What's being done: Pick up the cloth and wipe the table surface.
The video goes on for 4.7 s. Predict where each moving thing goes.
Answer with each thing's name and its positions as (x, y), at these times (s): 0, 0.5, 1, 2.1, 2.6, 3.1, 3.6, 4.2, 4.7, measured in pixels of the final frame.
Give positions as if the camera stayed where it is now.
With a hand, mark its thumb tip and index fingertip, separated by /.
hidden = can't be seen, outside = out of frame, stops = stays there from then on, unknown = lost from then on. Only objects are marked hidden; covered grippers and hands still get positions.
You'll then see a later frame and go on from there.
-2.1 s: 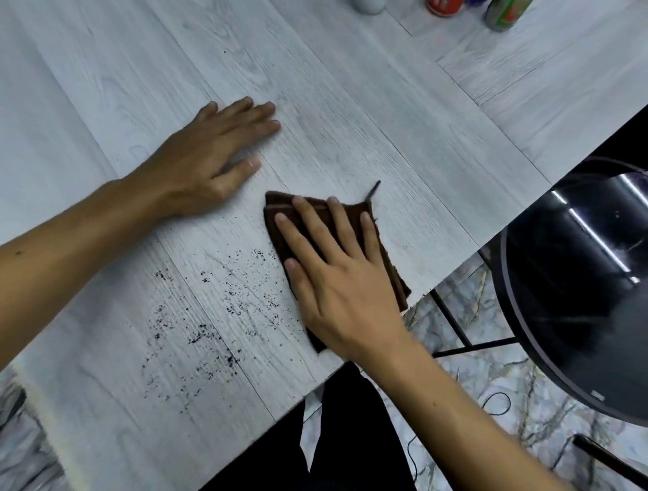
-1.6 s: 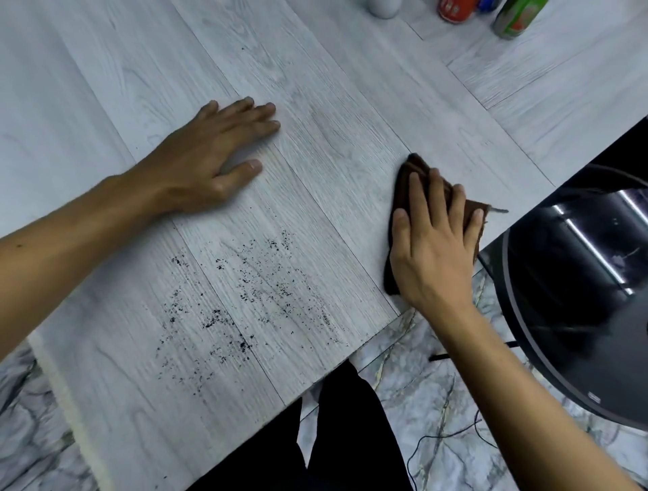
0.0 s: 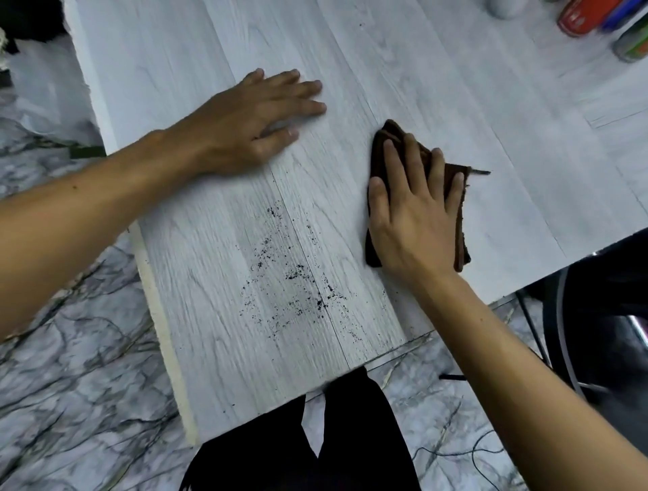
brown folded cloth: (417, 200) (301, 248) (356, 311) (297, 271) (295, 342) (392, 239) (309, 307) (454, 269) (402, 193)
left hand: (295, 130)/(323, 103) (270, 129)/(298, 102) (269, 150)/(295, 121) (240, 179)/(264, 144) (242, 183)/(262, 146) (241, 178)/(259, 135) (265, 190)/(280, 143) (301, 182)/(318, 137) (315, 157)/(331, 116)
right hand: (380, 178)/(394, 141) (253, 242)/(246, 196) (322, 329)/(309, 276) (239, 275)/(232, 224) (265, 384)/(226, 343) (343, 227)/(351, 183) (262, 322)/(246, 272) (423, 252)/(427, 209) (368, 178)/(368, 138)

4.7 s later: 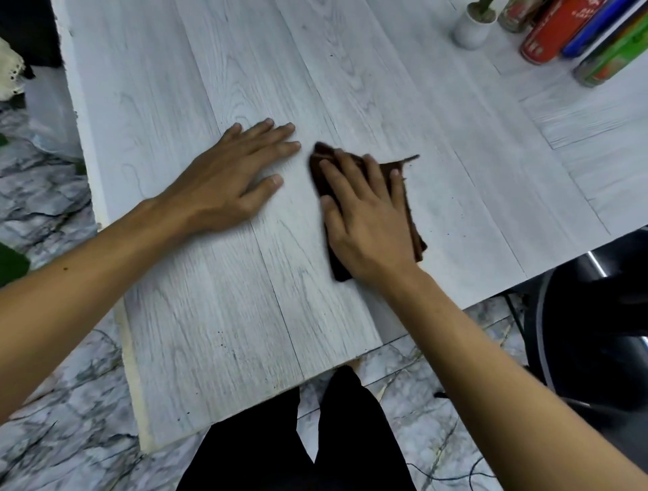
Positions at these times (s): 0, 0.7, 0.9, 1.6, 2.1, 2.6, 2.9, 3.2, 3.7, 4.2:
brown folded cloth: (367, 211) (443, 281) (487, 252) (417, 222) (472, 261) (476, 227) (476, 227) (476, 227) (472, 225) (481, 224)
left hand: (279, 177)/(296, 139) (320, 186)/(335, 148) (330, 182)/(343, 143) (347, 172)/(357, 135) (369, 181)/(376, 140) (421, 192)/(416, 140) (487, 203)/(471, 148) (509, 219)/(482, 198) (480, 226)/(469, 217) (484, 231)/(476, 214)
right hand: (329, 197)/(330, 159) (420, 273)/(415, 231) (464, 230)/(471, 196) (391, 214)/(379, 177) (453, 260)/(439, 222) (549, 176)/(546, 146) (569, 194)/(567, 158) (543, 212)/(528, 181) (513, 230)/(502, 201) (519, 230)/(517, 206)

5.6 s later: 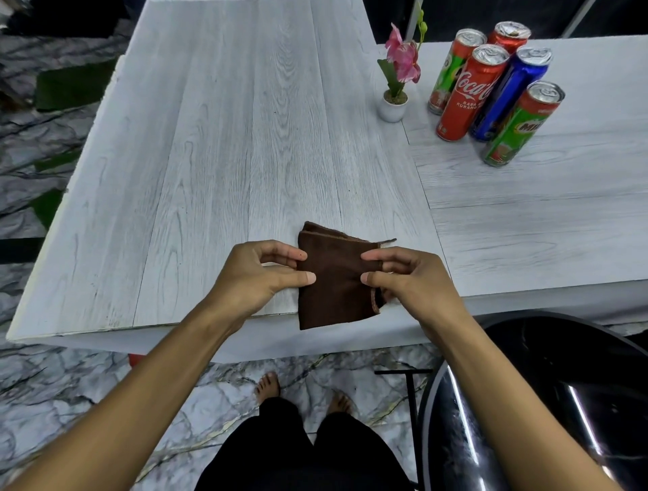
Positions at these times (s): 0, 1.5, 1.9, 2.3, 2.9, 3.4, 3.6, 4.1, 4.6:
brown folded cloth: (338, 276) (397, 435) outside outside (493, 488) (489, 488) stops
left hand: (315, 277)/(305, 258) (376, 406)/(382, 382) (455, 476)/(467, 454) outside (502, 476)/(511, 462) (502, 470)/(509, 463) (513, 488)/(524, 470) outside/(556, 468) (514, 420)/(542, 377)
right hand: (361, 279)/(364, 257) (440, 475)/(461, 442) outside outside outside outside outside outside (550, 454)/(592, 424)

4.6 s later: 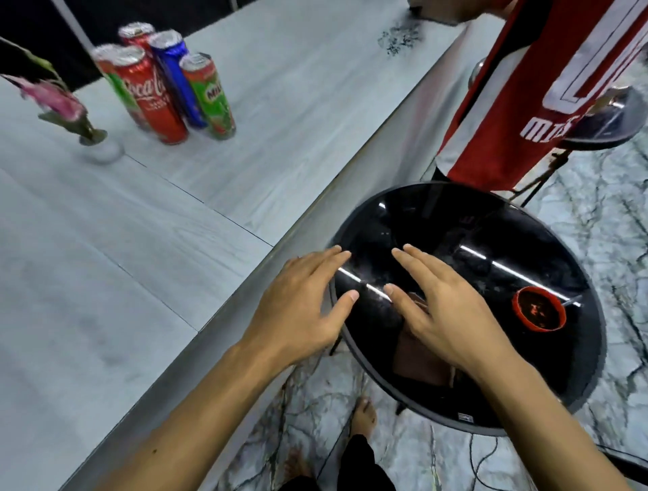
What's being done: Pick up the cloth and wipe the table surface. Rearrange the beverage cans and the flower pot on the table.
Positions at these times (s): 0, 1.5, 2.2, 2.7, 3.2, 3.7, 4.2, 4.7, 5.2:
green Milo can: (210, 96) (210, 96) (218, 104) (219, 106) (189, 110) (75, 186) outside outside outside
left hand: (355, 291)/(349, 249) (193, 169)/(175, 144) (203, 185)/(184, 160) (200, 184)/(182, 165) (159, 186)/(140, 162) (33, 271)/(9, 242) outside outside outside
right hand: (389, 289)/(396, 248) (207, 113)/(230, 77) (205, 117)/(218, 89) (206, 116)/(218, 90) (177, 126)/(187, 96) (52, 213)/(66, 170) outside outside outside

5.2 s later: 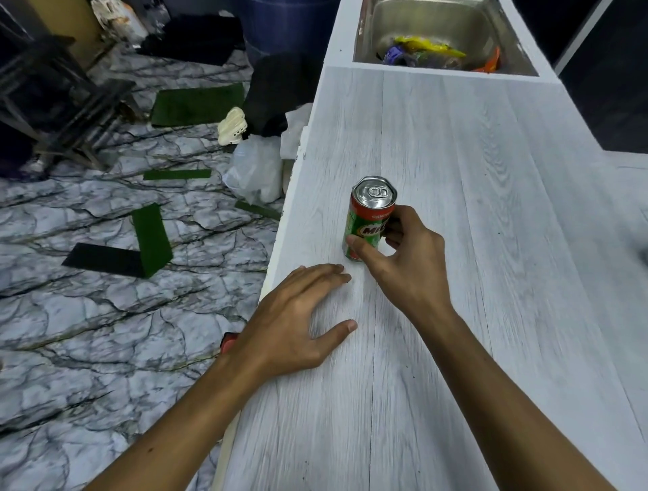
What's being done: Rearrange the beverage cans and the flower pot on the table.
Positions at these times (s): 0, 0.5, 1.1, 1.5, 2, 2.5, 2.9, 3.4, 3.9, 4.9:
green Milo can: (369, 219) (365, 220) (355, 221) stops
left hand: (353, 319)/(346, 273) (354, 321)/(349, 275) (406, 345)/(399, 290) (527, 390)/(518, 326) outside outside outside outside outside outside
right hand: (349, 236)/(380, 210) (348, 244)/(384, 210) (427, 325)/(435, 282) (566, 400)/(568, 345) outside outside outside outside outside outside

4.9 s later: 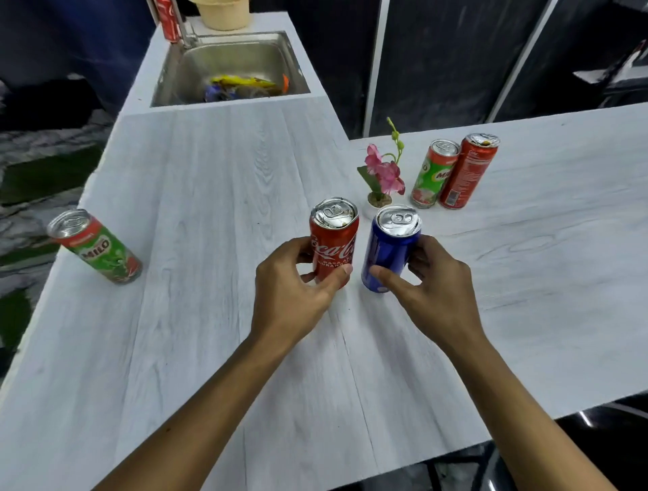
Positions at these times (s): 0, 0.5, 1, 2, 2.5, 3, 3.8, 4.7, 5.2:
red Coca-Cola can: (333, 241) (194, 248) (153, 237) (150, 233) (145, 235) (145, 237) (145, 237) hidden hidden
blue Pepsi can: (390, 249) (259, 248) (209, 234) (201, 228) (203, 227) (203, 240) stops
left hand: (350, 265)/(318, 235) (203, 270)/(173, 247) (162, 252)/(134, 237) (162, 244)/(128, 233) (161, 250)/(121, 241) (209, 302)/(191, 277) (400, 306)/(388, 266) (469, 191)/(433, 165) (458, 186)/(423, 168)
right hand: (373, 271)/(401, 236) (234, 270)/(265, 237) (179, 253)/(213, 224) (171, 245)/(204, 219) (170, 247)/(215, 216) (220, 283)/(239, 249) (423, 314)/(429, 279) (484, 195)/(505, 177) (457, 187)/(477, 166)

